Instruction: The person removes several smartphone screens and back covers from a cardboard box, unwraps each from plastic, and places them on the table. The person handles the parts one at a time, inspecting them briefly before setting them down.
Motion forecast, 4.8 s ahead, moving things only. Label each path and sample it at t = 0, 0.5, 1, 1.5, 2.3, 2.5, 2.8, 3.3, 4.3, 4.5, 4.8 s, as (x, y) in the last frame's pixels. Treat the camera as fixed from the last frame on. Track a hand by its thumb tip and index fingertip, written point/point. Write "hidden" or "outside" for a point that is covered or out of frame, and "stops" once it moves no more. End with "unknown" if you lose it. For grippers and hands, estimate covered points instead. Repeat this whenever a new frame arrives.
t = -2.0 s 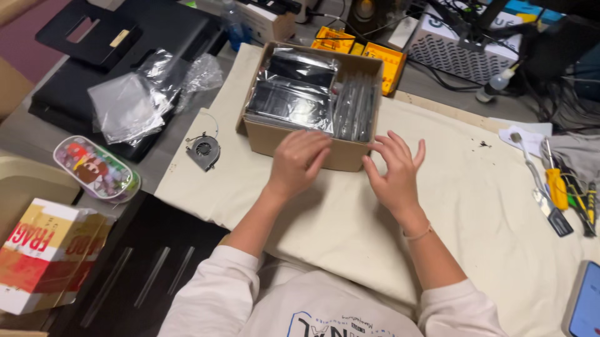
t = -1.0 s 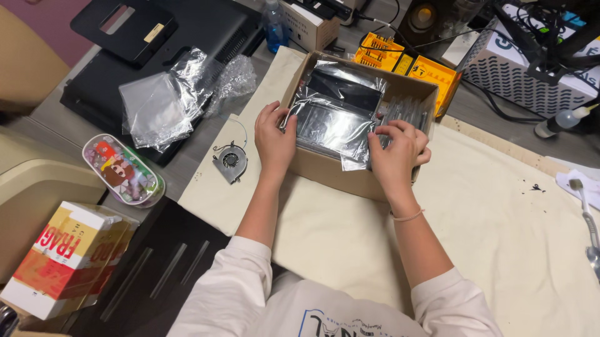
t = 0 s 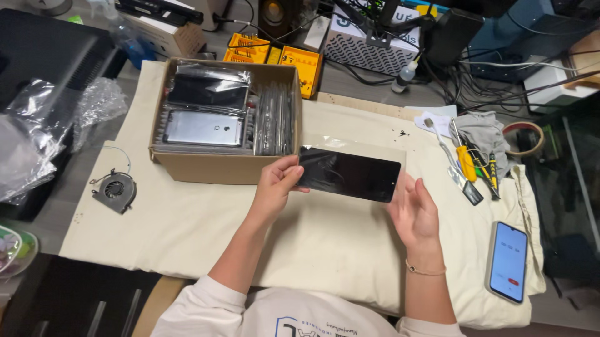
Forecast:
black phone screen with copper bottom edge: (349, 174) (329, 174) (330, 172) (330, 174) (332, 179) (333, 181) (337, 183) (335, 180) (351, 182) (362, 180) (371, 192)
clear plastic sleeve: (352, 170) (348, 174) (352, 175) (354, 177) (353, 182) (353, 183) (351, 185) (345, 184) (328, 183) (325, 180) (318, 185)
left hand: (298, 171)/(302, 160) (286, 170)/(291, 159) (286, 171)/(289, 160) (287, 171)/(291, 160) (288, 174)/(292, 163) (289, 175)/(294, 163) (293, 176)/(298, 164) (292, 176)/(297, 165) (282, 176)/(286, 165) (273, 173)/(277, 164) (263, 174)/(267, 158)
right hand: (417, 175)/(393, 164) (413, 181)/(415, 181) (408, 185)/(421, 185) (415, 192)/(420, 188) (423, 197)/(416, 182) (412, 204)/(397, 191) (388, 197)/(384, 189) (391, 192)/(390, 192) (404, 215)/(398, 194) (409, 212)/(406, 192) (413, 207)/(413, 193)

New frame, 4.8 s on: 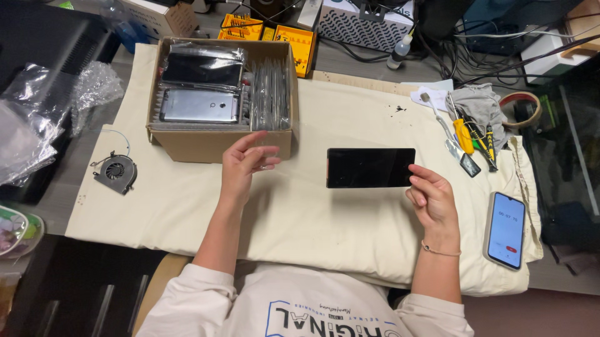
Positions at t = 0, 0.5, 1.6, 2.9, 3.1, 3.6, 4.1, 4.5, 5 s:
black phone screen with copper bottom edge: (370, 168) (391, 166) (359, 193) (357, 190) (357, 190) (357, 190) (358, 192) (359, 191) (342, 166)
clear plastic sleeve: (317, 159) (307, 159) (295, 152) (363, 103) stops
left hand: (261, 151)/(265, 134) (254, 151)/(257, 134) (256, 146)/(259, 129) (330, 92)/(329, 86) (327, 95)/(324, 93) (325, 162)/(327, 155) (326, 181)/(327, 174) (324, 178)/(326, 175) (318, 195)/(312, 187)
right hand: (412, 181)/(412, 166) (425, 185)/(427, 173) (393, 204)/(394, 195) (412, 113)/(424, 105) (409, 115)/(420, 106) (403, 178)/(403, 182) (393, 204)/(397, 202) (391, 207)/(396, 198) (364, 140)/(362, 132)

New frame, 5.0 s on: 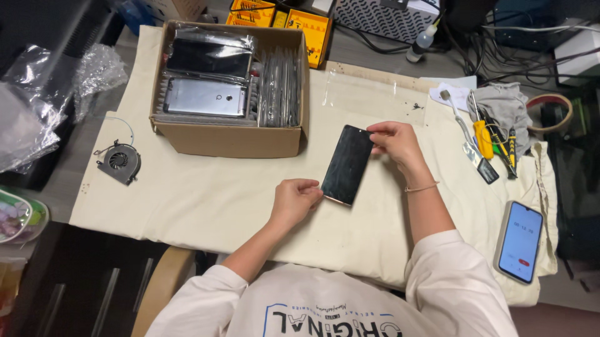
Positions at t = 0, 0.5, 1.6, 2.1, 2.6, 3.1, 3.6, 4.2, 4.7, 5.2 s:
black phone screen with copper bottom edge: (347, 165) (339, 169) (332, 167) stops
black phone screen with wide notch: (209, 58) (209, 58) (209, 58) (209, 58) (208, 50) (206, 44) (261, 58) (360, 147) (276, 101) (199, 62)
clear plastic sleeve: (210, 53) (210, 53) (210, 53) (210, 53) (209, 46) (206, 39) (263, 53) (362, 140) (279, 95) (199, 56)
black phone screen panel: hidden hidden hidden hidden hidden hidden hidden (355, 124) (271, 81) (200, 69)
clear plastic sleeve: hidden hidden hidden hidden hidden hidden hidden (359, 122) (275, 78) (201, 64)
left hand: (320, 195)/(315, 185) (317, 196)/(311, 185) (265, 166)/(267, 158) (166, 53)/(159, 46) (175, 50)/(167, 46) (164, 44)/(160, 42) (216, 69)/(212, 58) (329, 141)/(331, 127) (238, 101)/(228, 89) (159, 62)/(153, 62)
right hand: (372, 138)/(371, 129) (357, 143)/(356, 136) (303, 124)/(302, 117) (240, 65)/(245, 67) (246, 69)/(249, 71) (243, 67)/(250, 63) (306, 77)/(314, 70) (397, 168)/(403, 164) (323, 101)/(319, 94) (238, 58)/(240, 53)

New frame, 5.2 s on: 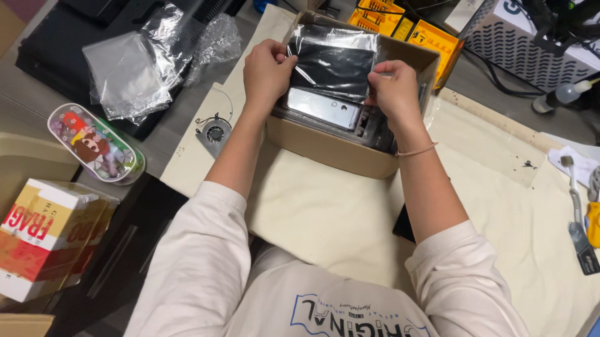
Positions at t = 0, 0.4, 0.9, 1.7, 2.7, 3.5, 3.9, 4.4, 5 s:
black phone screen with wide notch: (331, 68) (332, 69) (370, 68) (474, 189) (461, 196) (464, 198) (465, 202) (494, 214) (476, 239)
clear plastic sleeve: (333, 62) (334, 65) (375, 66) (491, 196) (500, 209) (495, 212) (488, 212) (480, 208) (432, 154)
left hand: (292, 58)/(287, 57) (298, 56)/(295, 56) (333, 61)/(331, 33) (433, 169)/(436, 150) (421, 177)/(424, 159) (425, 182)/(429, 163) (426, 184)/(429, 167) (420, 177)/(426, 161) (402, 155)/(401, 134)
right hand: (372, 74)/(375, 70) (358, 84)/(366, 80) (402, 89)/(412, 71) (574, 235)/(578, 232) (550, 258)/(542, 235) (542, 244)/(530, 227) (519, 250)/(505, 227) (572, 273)/(546, 236) (547, 280)/(518, 255)

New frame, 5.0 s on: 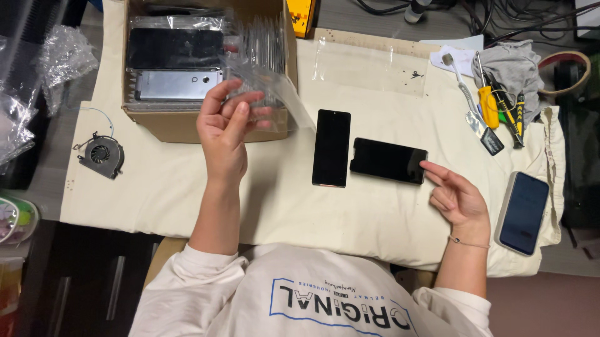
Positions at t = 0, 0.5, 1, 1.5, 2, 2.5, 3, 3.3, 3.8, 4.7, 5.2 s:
black phone screen with wide notch: (388, 161) (381, 163) (384, 159) (384, 159) (384, 159) (384, 159) (384, 159) (384, 159) (384, 159) (381, 157) (382, 148)
clear plastic sleeve: (272, 92) (283, 106) (346, 128) (369, 92) (377, 90) (348, 59) (355, 81) (400, 55) (377, 63) (367, 69) (367, 69)
left hand: (244, 103)/(236, 83) (264, 111)/(262, 90) (321, 107)/(331, 80) (340, 56)/(357, 47) (355, 31)/(360, 32) (339, 29)/(339, 41) (316, 15)/(318, 22) (335, 16)/(337, 23) (321, 47)/(324, 49) (342, 161)/(336, 125) (338, 178)/(336, 133)
right hand: (450, 174)/(425, 161) (413, 173)/(430, 148) (383, 145)/(352, 150) (415, 127)/(407, 123) (381, 106)/(357, 93) (382, 97)/(352, 93) (385, 102)/(385, 88) (473, 50)/(482, 42) (426, 54)/(429, 51) (381, 180)/(383, 143) (363, 150)/(404, 133)

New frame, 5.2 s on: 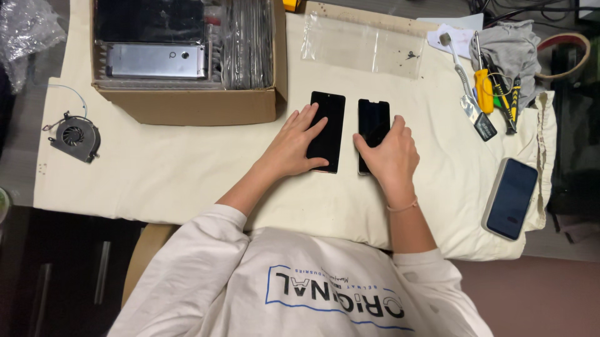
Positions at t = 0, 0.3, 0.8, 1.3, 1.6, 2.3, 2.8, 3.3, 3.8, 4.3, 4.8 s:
black phone screen with wide notch: (374, 135) (367, 134) (364, 141) stops
black phone screen panel: (150, 21) (150, 21) (150, 21) (151, 22) (143, 15) (314, 82) (328, 104) (320, 98) (316, 96) (316, 106) (323, 114)
clear plastic sleeve: (152, 19) (152, 19) (152, 19) (155, 16) (149, 11) (322, 80) (353, 108) (348, 107) (345, 101) (338, 111) (346, 117)
left hand: (328, 166)/(327, 118) (329, 167)/(326, 120) (255, 128)/(252, 107) (100, 33)/(81, 20) (89, 34)/(87, 20) (259, 82)/(256, 66) (283, 98)/(282, 86) (275, 97)/(274, 86) (271, 101)/(269, 92) (272, 106)/(271, 95) (280, 112)/(280, 100)
right hand: (355, 136)/(397, 119) (348, 136)/(390, 117) (303, 115)/(315, 100) (195, 34)/(202, 35) (187, 29)/(190, 29) (350, 101)/(363, 96) (449, 114)/(437, 105) (437, 111)/(444, 110) (430, 119)/(440, 119) (400, 141)/(386, 119) (374, 157)/(364, 127)

